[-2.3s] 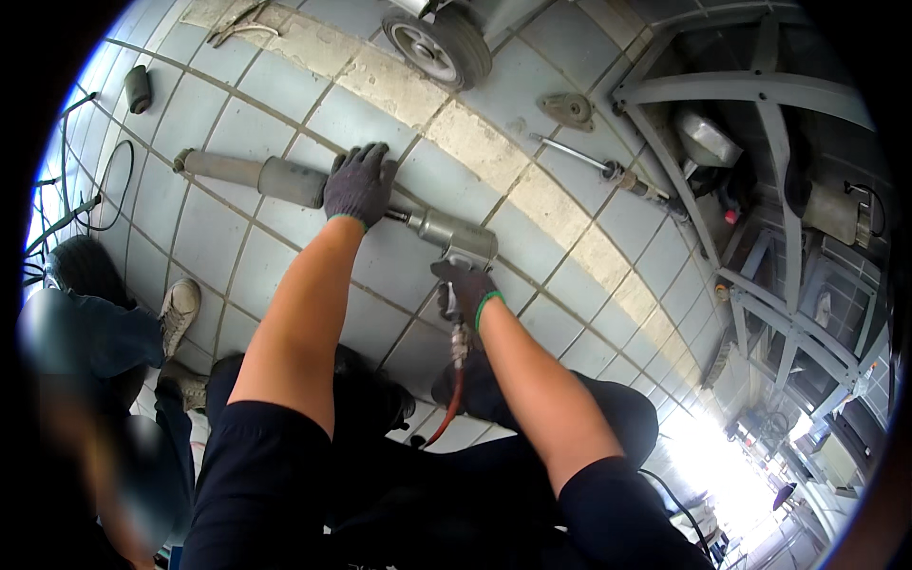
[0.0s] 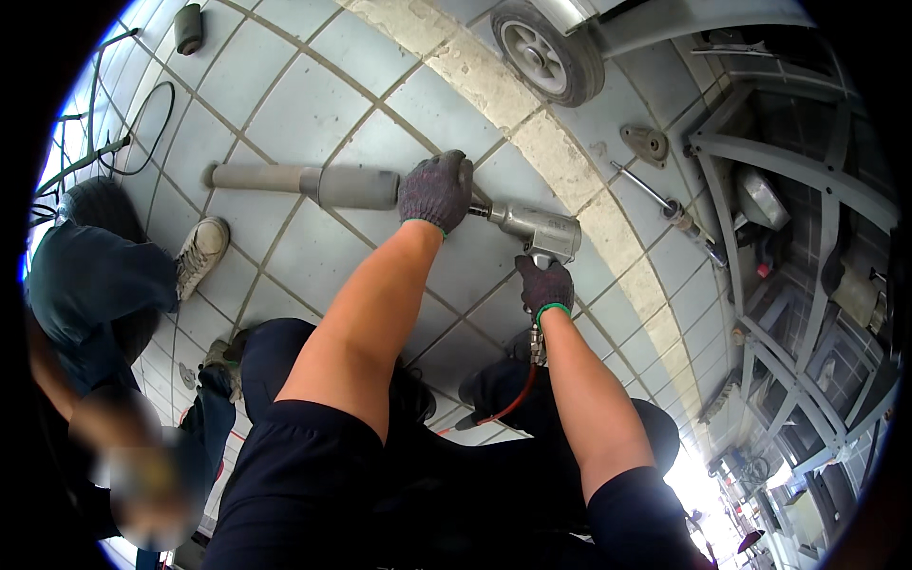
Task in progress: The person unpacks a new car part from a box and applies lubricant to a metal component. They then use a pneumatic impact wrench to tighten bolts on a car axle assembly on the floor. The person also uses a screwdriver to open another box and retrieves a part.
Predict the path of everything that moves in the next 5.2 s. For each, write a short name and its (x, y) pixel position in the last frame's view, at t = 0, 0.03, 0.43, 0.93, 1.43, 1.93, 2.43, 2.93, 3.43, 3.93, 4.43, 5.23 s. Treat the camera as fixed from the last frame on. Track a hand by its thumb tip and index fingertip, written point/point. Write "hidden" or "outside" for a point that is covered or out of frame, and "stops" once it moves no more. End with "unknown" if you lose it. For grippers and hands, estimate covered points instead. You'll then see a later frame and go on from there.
silver pneumatic impact wrench: (542, 232) (542, 232) (544, 231) (542, 237) (545, 231) (551, 225) (553, 228) (561, 238) (590, 265) (589, 295) (594, 302) (593, 313)
metal shock absorber top mount: (466, 177) (467, 177) (463, 175) (467, 178) (466, 174) (470, 171) (477, 178) (488, 182) (538, 201) (527, 208) (477, 258) (452, 286)
left hand: (466, 163)/(458, 157) (466, 162)/(458, 157) (462, 163)/(454, 159) (468, 165)/(460, 159) (466, 161)/(458, 160) (469, 159)/(465, 157) (478, 165)/(472, 165) (487, 173)/(484, 169) (544, 199)/(534, 183) (523, 226)/(508, 184) (470, 257)/(466, 225) (382, 333)/(366, 283)
right hand: (520, 258)/(537, 271) (521, 258)/(538, 271) (516, 257)/(536, 268) (514, 260)/(533, 270) (521, 255)/(539, 265) (529, 249)/(545, 262) (534, 254)/(549, 268) (541, 263)/(557, 272) (560, 284)/(568, 297) (556, 303)/(560, 308) (560, 300)/(567, 313) (512, 210)/(514, 196)

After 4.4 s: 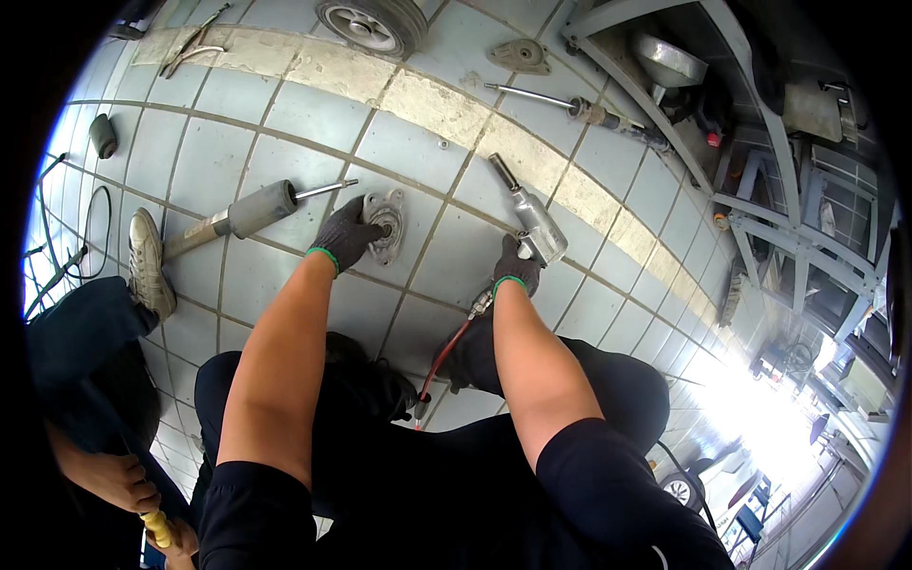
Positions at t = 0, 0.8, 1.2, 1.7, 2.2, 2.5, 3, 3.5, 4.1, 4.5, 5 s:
grey shock absorber with dust sleeve: (248, 214) (248, 214) (247, 219) (215, 226) (156, 247) (164, 263) (257, 150) (171, 116) (203, 63) (208, 73) (145, 199)
metal shock absorber top mount: (385, 225) (376, 255) stops
left hand: (381, 228)/(372, 203) (285, 311)/(266, 274) (304, 319)/(294, 299) (275, 290)/(245, 260) (229, 204)/(158, 179) (297, 191)/(215, 132) (324, 169)/(263, 104) (216, 118)/(186, 57) (236, 71)/(262, 52) (266, 75)/(278, 52) (377, 74)/(363, 27)
right hand: (504, 241)/(519, 253) (406, 171)/(405, 158) (334, 204)/(335, 182) (294, 198)/(322, 187) (92, 273)/(111, 230) (77, 270)/(87, 221) unknown

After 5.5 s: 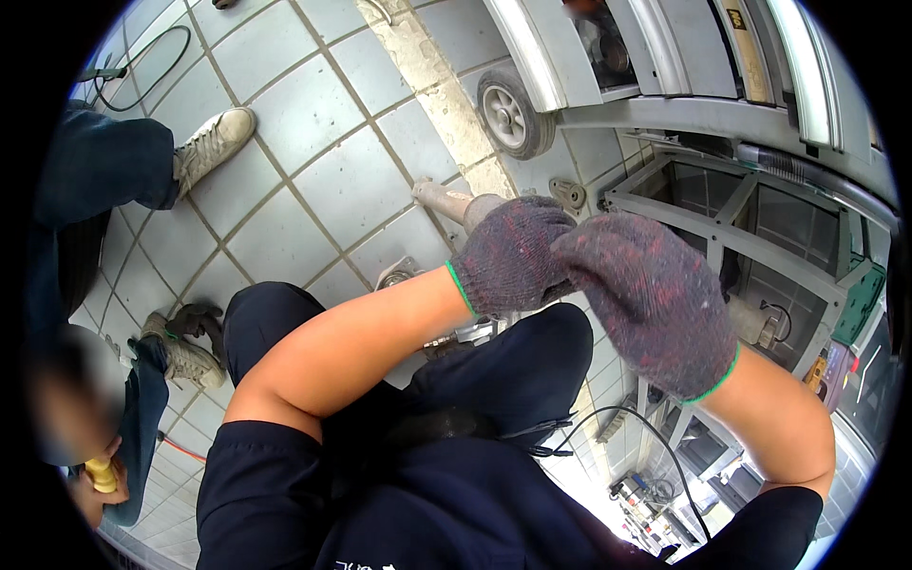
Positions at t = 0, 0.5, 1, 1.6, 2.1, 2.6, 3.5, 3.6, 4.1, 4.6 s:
grey shock absorber with dust sleeve: (482, 214) (464, 194) (455, 177) (456, 182) (450, 188) (457, 193) (502, 181) (506, 180) (525, 175) (540, 199)
left hand: (579, 273)/(587, 249) (569, 285)/(576, 257) (566, 274)/(575, 236) (568, 272)/(577, 233) (571, 287)/(589, 216) (534, 223)/(582, 200) (518, 226)/(526, 197) (518, 225)/(531, 195) (529, 214)/(538, 187) (538, 230)/(550, 172)
right hand: (589, 274)/(571, 246) (570, 267)/(534, 230) (552, 255)/(517, 215) (541, 238)/(510, 202) (526, 229)/(497, 197) (512, 219)/(491, 190) (501, 171)/(518, 147) (516, 194)/(521, 149) (652, 261)/(605, 225) (567, 247)/(572, 219)

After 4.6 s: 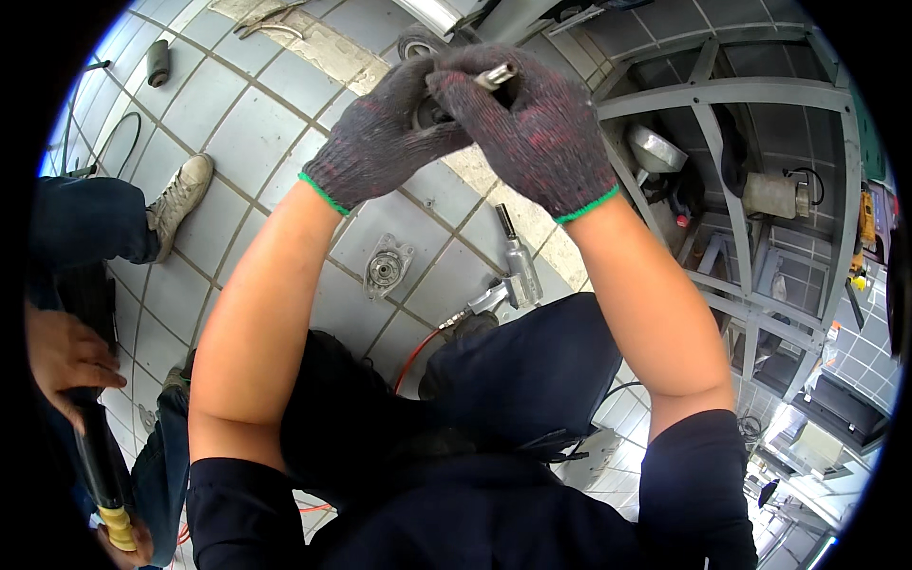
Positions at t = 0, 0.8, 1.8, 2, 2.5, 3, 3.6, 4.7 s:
grey shock absorber with dust sleeve: (453, 100) (426, 155) (451, 144) (451, 144) (451, 144) hidden hidden hidden
metal shock absorber top mount: (385, 266) (372, 280) (436, 191) (436, 191) (436, 191) hidden hidden hidden
small white, blue and orange parts box: hidden hidden hidden hidden (825, 360) (825, 360) (823, 363) (842, 368)
left hand: (450, 119)/(439, 63) (383, 274)/(363, 260) (412, 179)/(407, 186) (443, 223)/(428, 224) (767, 400)/(742, 376) (828, 397)/(820, 374) (837, 365)/(840, 342) (843, 375)/(844, 347)
right hand: (443, 87)/(455, 73) (524, 167)/(508, 178) (576, 269)/(575, 270) (613, 337)/(608, 332) (685, 489)/(674, 492) (764, 449)/(752, 450) (811, 370)/(806, 364) (838, 383)/(836, 373)

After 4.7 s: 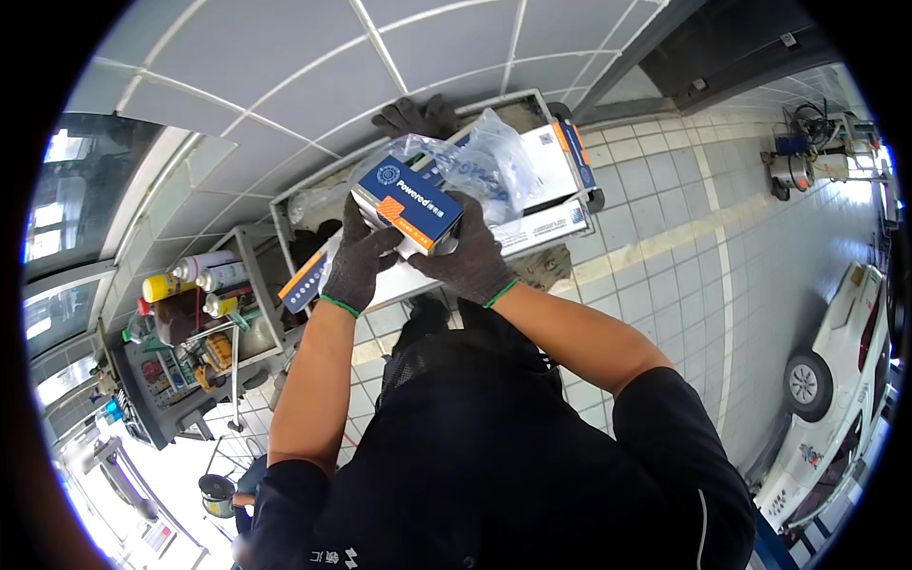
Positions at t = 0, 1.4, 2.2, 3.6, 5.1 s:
small white, blue and orange parts box: (406, 208) (441, 202) (443, 202) (431, 205) (463, 321)
left hand: (399, 233)/(367, 188) (443, 204)/(414, 177) (429, 179)/(411, 182) (404, 226)/(418, 168) (415, 308)/(419, 265)
right hand: (415, 259)/(450, 194) (439, 229)/(484, 186) (436, 218)/(480, 179) (430, 231)/(448, 166) (423, 309)/(405, 247)

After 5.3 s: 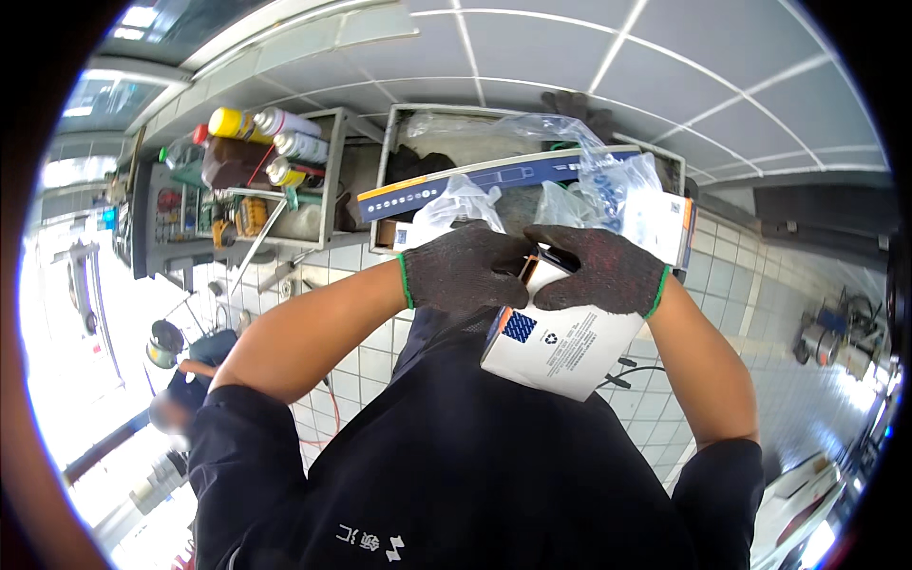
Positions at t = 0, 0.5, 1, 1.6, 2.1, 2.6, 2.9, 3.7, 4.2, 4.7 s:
small white, blue and orange parts box: (559, 328) (525, 334) (448, 355) (355, 374) (330, 372) (333, 364) (343, 356) (241, 379) (200, 386) (161, 345)
left hand: (519, 299)/(529, 269) (447, 317)/(454, 283) (402, 334)/(402, 309) (321, 372)/(308, 349) (292, 372)/(283, 361) (296, 365)/(296, 348) (302, 361)/(307, 346) (237, 398)/(229, 391) (201, 405)/(196, 400) (164, 365)/(159, 361)
right hand: (542, 306)/(535, 238) (505, 313)/(491, 245) (436, 336)/(416, 276) (353, 346)/(341, 299) (330, 333)/(329, 302) (322, 322)/(328, 295) (327, 318)/(333, 298) (229, 371)/(242, 357) (194, 387)/(208, 376) (156, 351)/(169, 340)

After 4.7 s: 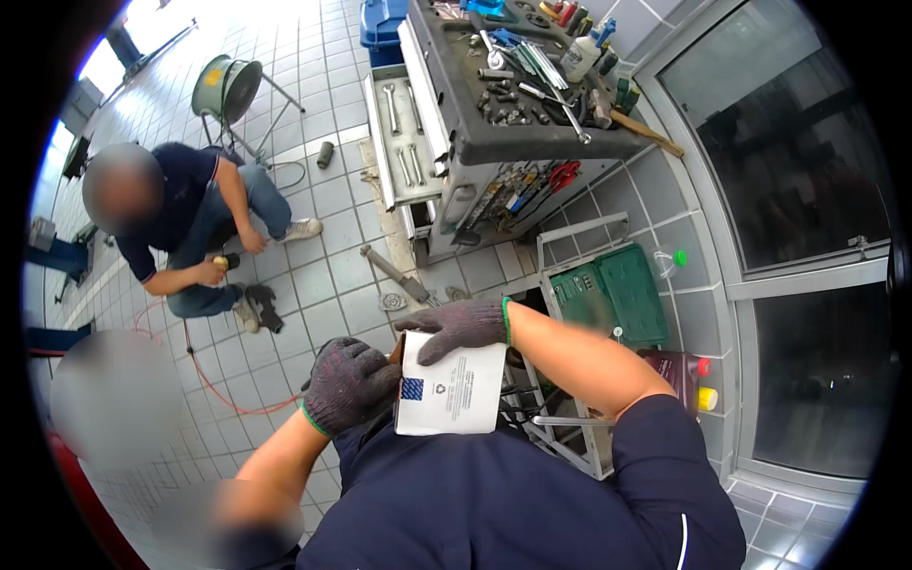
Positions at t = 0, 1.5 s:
small white, blue and orange parts box: (449, 382) (477, 89)
left hand: (396, 392)/(397, 378) (444, 14)/(451, 10)
right hand: (419, 362)/(402, 328) (473, 87)/(499, 70)

